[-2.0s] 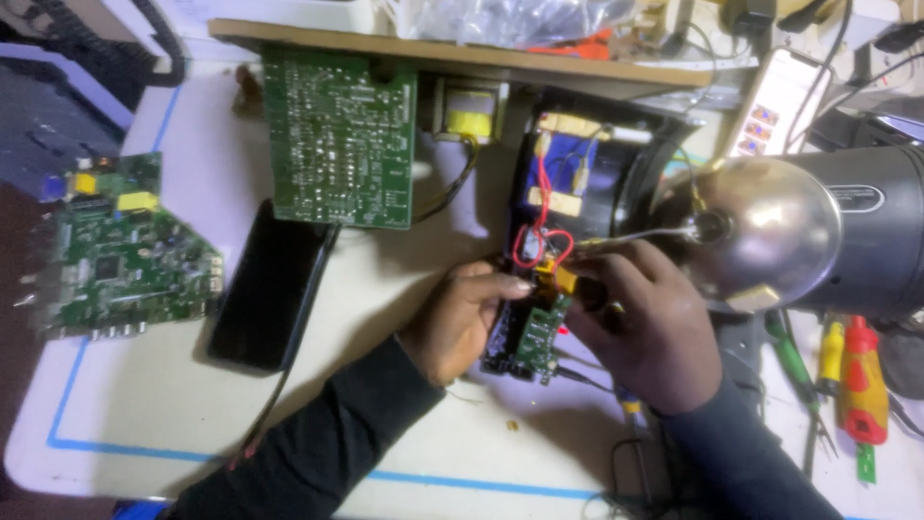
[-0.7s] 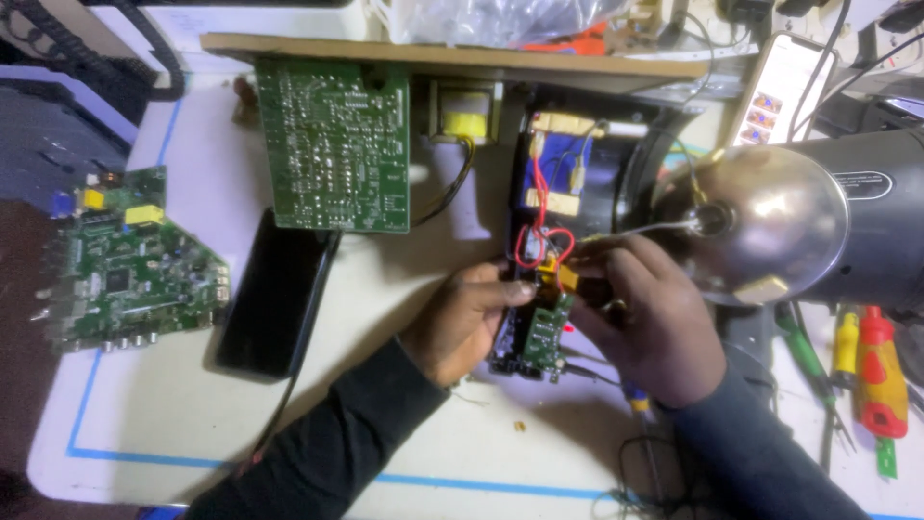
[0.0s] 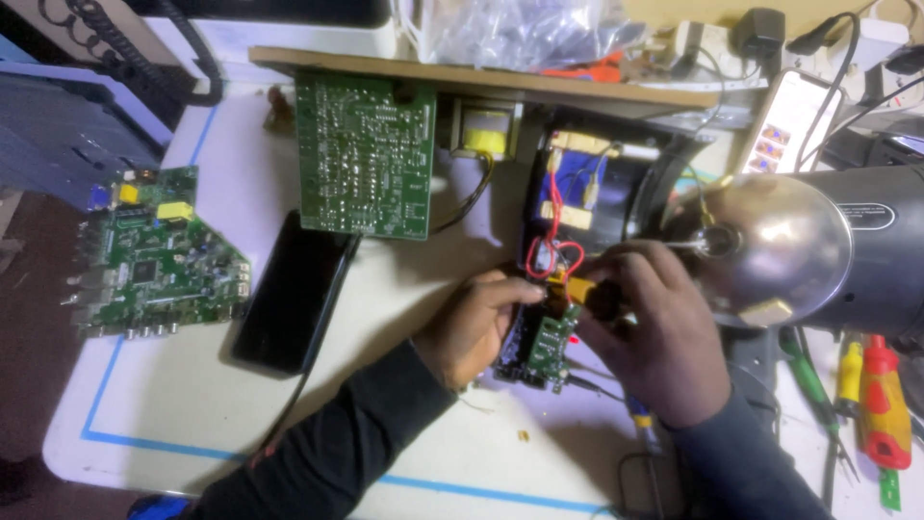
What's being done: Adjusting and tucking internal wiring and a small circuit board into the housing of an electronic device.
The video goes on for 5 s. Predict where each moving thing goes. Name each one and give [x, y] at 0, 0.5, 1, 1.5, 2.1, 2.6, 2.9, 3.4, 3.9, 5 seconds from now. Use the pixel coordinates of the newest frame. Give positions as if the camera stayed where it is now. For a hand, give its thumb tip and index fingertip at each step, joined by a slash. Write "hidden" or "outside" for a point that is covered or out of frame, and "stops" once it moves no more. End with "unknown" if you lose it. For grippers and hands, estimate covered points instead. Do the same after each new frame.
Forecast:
left hand: [542, 294]/[555, 281] [562, 292]/[575, 274] [564, 290]/[581, 272] [572, 289]/[576, 278] [563, 300]/[576, 277] [564, 301]/[570, 288] [565, 303]/[566, 283] [567, 297]/[571, 295] [571, 298]/[580, 285] [569, 299]/[578, 281]
right hand: [573, 309]/[594, 278] [579, 309]/[585, 287] [586, 299]/[587, 270] [577, 292]/[584, 277] [578, 290]/[569, 265] [582, 292]/[563, 264] [584, 294]/[564, 270] [580, 302]/[574, 278] [610, 287]/[587, 271] [584, 304]/[579, 274]

